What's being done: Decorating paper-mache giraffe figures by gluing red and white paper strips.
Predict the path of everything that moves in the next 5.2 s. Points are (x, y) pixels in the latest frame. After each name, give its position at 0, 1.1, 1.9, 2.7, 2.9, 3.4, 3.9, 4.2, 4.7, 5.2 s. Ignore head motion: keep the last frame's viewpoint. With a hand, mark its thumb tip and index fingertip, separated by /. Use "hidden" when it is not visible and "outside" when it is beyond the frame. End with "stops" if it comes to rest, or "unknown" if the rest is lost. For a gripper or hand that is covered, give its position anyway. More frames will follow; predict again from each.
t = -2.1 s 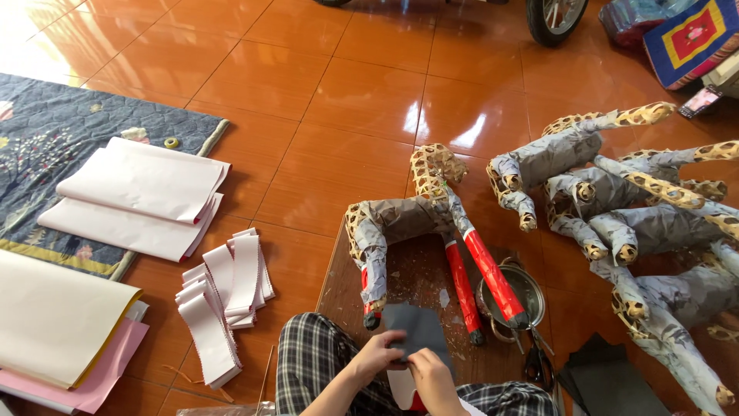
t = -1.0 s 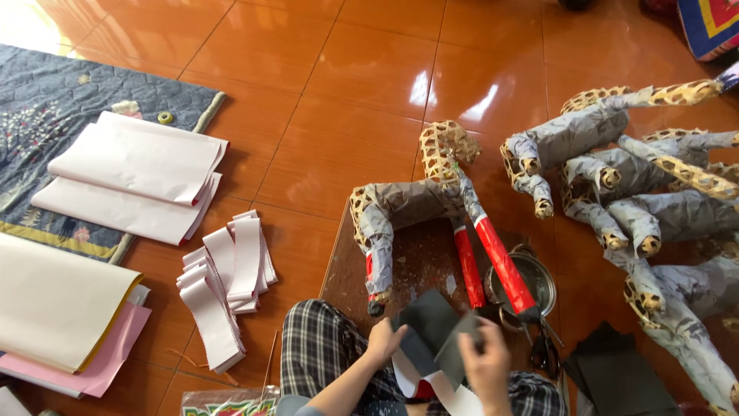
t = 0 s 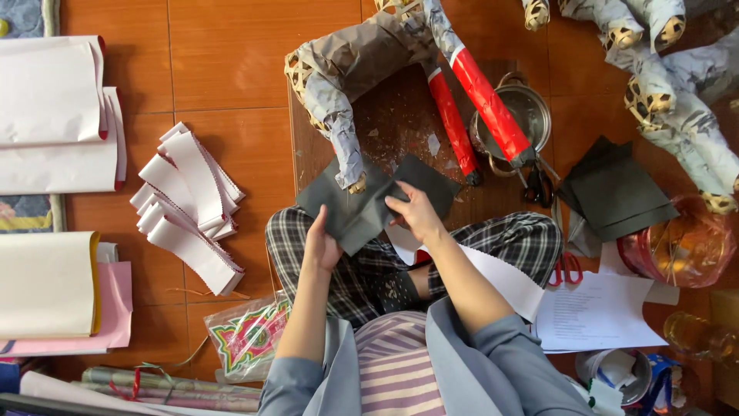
woven giraffe figure with red legs: (367, 58) (367, 58) (364, 71) (368, 71) (369, 70) (365, 72) (357, 77) stops
black paper square: (350, 206) (348, 178) (375, 198) (368, 196) (366, 197) (360, 203) (354, 206) (354, 202) (345, 201) (340, 201)
left hand: (322, 208)/(339, 200) (352, 179)/(348, 174) (364, 178)/(349, 160) (359, 178)/(366, 176) (354, 180)/(366, 165) (363, 179)/(359, 175) (354, 171)/(358, 169) (355, 175)/(361, 178) (347, 171)/(354, 165) (340, 172)/(347, 165)
right hand: (387, 199)/(383, 185) (346, 148)/(362, 127) (398, 174)/(410, 148) (367, 177)/(375, 180) (361, 182)/(370, 177) (363, 176)/(376, 154) (361, 183)/(354, 164) (354, 186)/(364, 148) (411, 273)/(412, 270) (409, 259)/(411, 254)

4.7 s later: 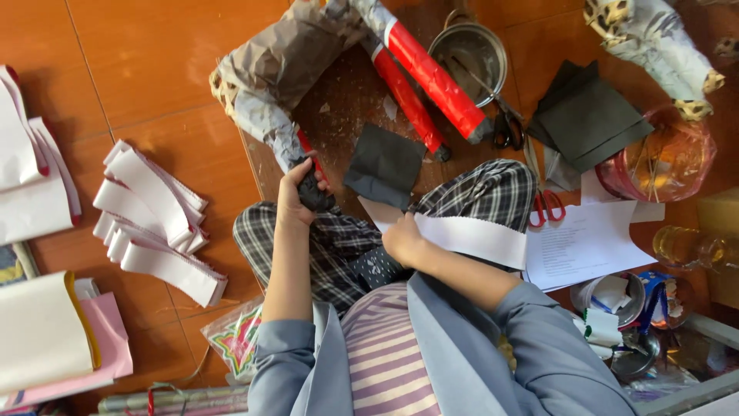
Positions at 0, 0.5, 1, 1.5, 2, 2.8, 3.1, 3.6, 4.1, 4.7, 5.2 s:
woven giraffe figure with red legs: (294, 60) (301, 60) (305, 53) (313, 29) (310, 30) (300, 48) (302, 56) (303, 53) (300, 51) (303, 52) (299, 56)
red paper strip with white back: (383, 216) (371, 217) (510, 73) (536, 106) (531, 121) (483, 56) (419, 131) (372, 161) (373, 160) (379, 137) (381, 140)
left hand: (307, 160)/(315, 152) (302, 162)/(308, 154) (298, 166)/(307, 155) (299, 156)/(308, 145) (302, 156)/(311, 145) (304, 161)/(311, 151) (300, 156)/(319, 153) (280, 154)/(311, 152) (292, 174)/(298, 173) (296, 175)/(301, 175) (313, 167)/(302, 157)
right hand: (397, 248)/(398, 245) (390, 235)/(392, 230) (487, 37)/(481, 32) (436, 59)/(438, 42) (421, 57)/(420, 63) (461, 45)/(444, 26) (379, 138)/(362, 116) (312, 195)/(289, 190) (315, 170)/(297, 155) (339, 163)/(336, 160) (338, 164)/(343, 156)

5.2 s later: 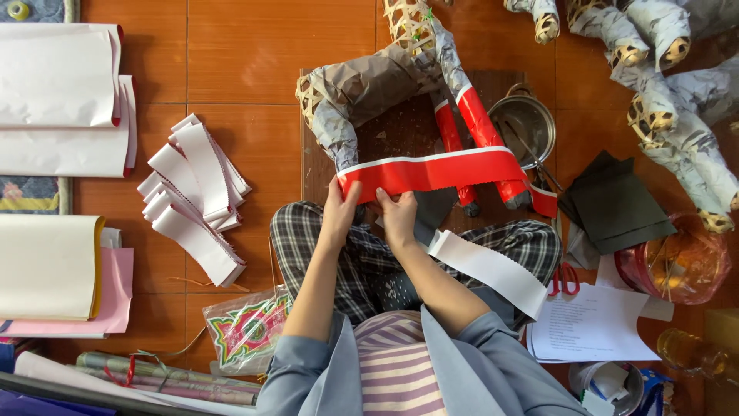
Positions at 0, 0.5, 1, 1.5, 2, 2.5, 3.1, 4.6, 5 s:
woven giraffe figure with red legs: (372, 87) (378, 95) (375, 96) (373, 102) (363, 95) (371, 98) (387, 96) (376, 88) (379, 93)
red paper strip with white back: (430, 172) (438, 181) (390, 165) (273, 190) (385, 129) (429, 158) (439, 156) (409, 156) (353, 181)
left hand: (355, 184)/(345, 173) (364, 185)/(350, 181) (361, 188)/(354, 170) (290, 155)/(255, 140) (360, 178)/(343, 161) (376, 189)/(374, 179) (378, 188)/(362, 175) (375, 179)/(339, 161) (363, 179)/(319, 158)
right hand: (379, 187)/(384, 181) (355, 183)/(361, 186) (352, 179)/(347, 182) (348, 199)/(360, 163) (382, 170)/(382, 163) (494, 124)/(496, 113) (360, 182)/(372, 184) (374, 165)/(374, 153) (355, 154)/(345, 160)

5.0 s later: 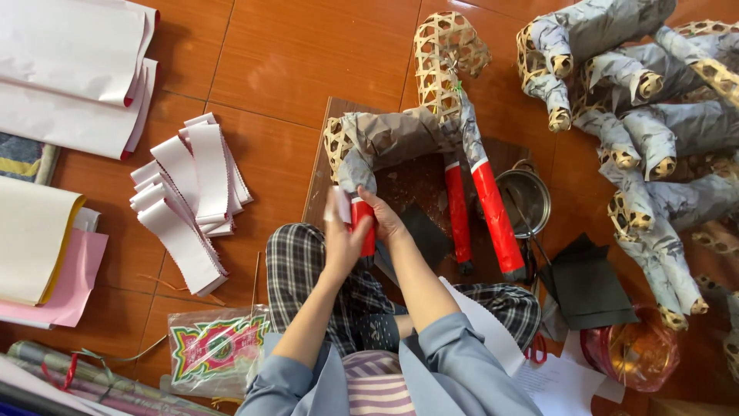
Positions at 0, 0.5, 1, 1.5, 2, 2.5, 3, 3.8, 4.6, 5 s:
woven giraffe figure with red legs: (398, 136) (388, 140) (396, 141) (393, 144) (390, 147) (393, 151) (397, 144) (405, 142) (306, 50) (285, 101)
red paper strip with white back: (356, 214) (386, 186) (409, 189) (363, 209) (354, 220) (352, 229) (359, 215) (370, 217) (271, 228) (261, 229)
left hand: (368, 215)/(328, 185) (408, 206)/(393, 164) (377, 211)/(377, 209) (377, 214)/(374, 214) (376, 219)/(378, 217) (316, 176)/(325, 173) (343, 167)/(323, 143) (340, 141)/(331, 131) (289, 231)/(250, 184) (281, 242)/(253, 208)
right hand: (362, 188)/(350, 191) (409, 199)/(392, 184) (429, 185)/(430, 182) (385, 179)/(392, 187) (349, 184)/(354, 198) (357, 190)/(342, 197) (367, 208)/(353, 210) (366, 218)/(358, 214) (376, 236)/(369, 189) (342, 243)/(344, 204)

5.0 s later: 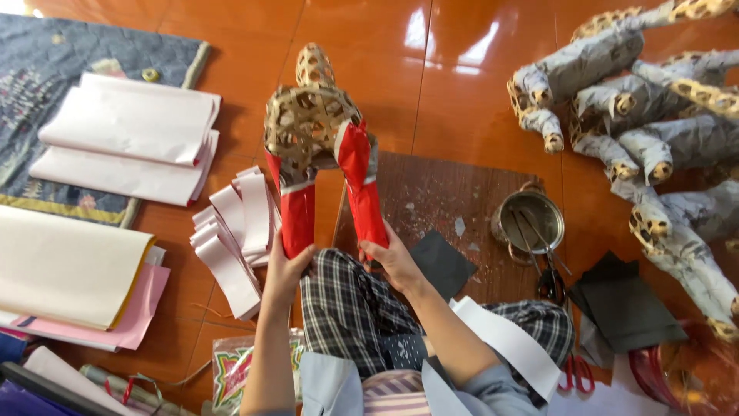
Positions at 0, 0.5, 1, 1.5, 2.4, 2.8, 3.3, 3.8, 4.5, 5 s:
woven giraffe figure with red legs: (314, 133) (298, 140) (301, 152) stops
black paper square: (442, 265) (442, 265) (442, 265) (442, 265) (442, 265) (442, 265) (442, 265) (442, 265) (485, 306) (518, 296)
red paper strip with white back: (297, 214) (291, 222) (291, 233) stops
red paper strip with white back: (512, 344) (530, 352) (514, 342) (476, 324) (462, 326) (432, 319) (433, 306) (424, 281) (406, 257) (415, 254)
glue brush: (525, 240) (525, 240) (525, 240) (525, 240) (525, 240) (525, 240) (525, 240) (525, 240) (525, 240) (546, 253)
left hand: (314, 246)/(293, 222) (278, 282)/(296, 260) (407, 323)/(413, 286) (396, 299)/(400, 281) (428, 309)/(426, 300) (411, 310)/(417, 314) (426, 307)/(427, 299) (414, 306)/(415, 279) (396, 291)/(395, 281) (403, 293)/(390, 272)
right hand: (363, 243)/(365, 217) (459, 322)/(472, 290) (405, 312)/(402, 299) (446, 316)/(444, 317) (439, 302)/(438, 312) (430, 322)/(419, 307) outside/(352, 412) (423, 253)/(420, 244) (516, 308)/(515, 306) (563, 255)/(566, 260)

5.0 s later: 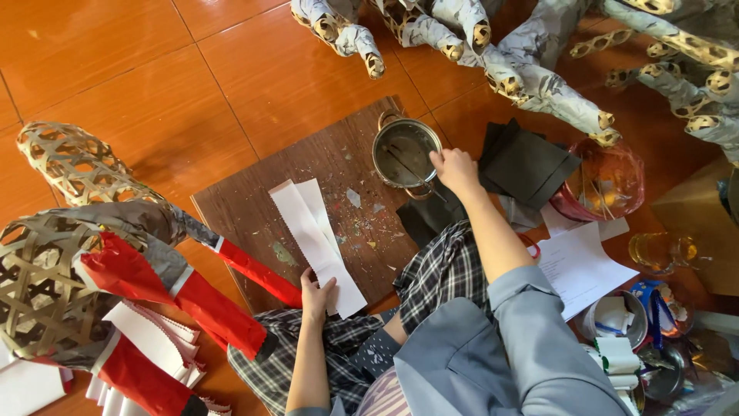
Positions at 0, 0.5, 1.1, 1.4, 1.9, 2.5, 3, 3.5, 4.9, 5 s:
red paper strip with white back: (314, 246) (311, 243) (315, 244) (316, 245) (318, 250) (317, 248) (297, 232) (285, 231) (233, 307) (202, 362)
glue brush: (416, 173) (415, 157) (407, 180) (358, 226) (273, 221) (289, 224) (329, 274) (375, 293) (379, 270) (379, 270)
left hand: (334, 278)/(311, 267) (328, 280)/(314, 269) (322, 269)/(321, 268) (338, 270)/(340, 265) (342, 279)/(341, 270) (343, 280)/(342, 273) (315, 261)/(327, 251) (298, 252)/(310, 243) (190, 326)/(213, 271) (130, 372)/(129, 340)
right hand: (437, 153)/(443, 155) (428, 177)/(425, 156) (427, 201)/(419, 200) (397, 238)/(389, 232) (310, 229)/(297, 212) (330, 241)/(314, 220) (376, 291)/(359, 272) (394, 309)/(377, 292) (322, 346)/(314, 339) (333, 380)/(324, 380)

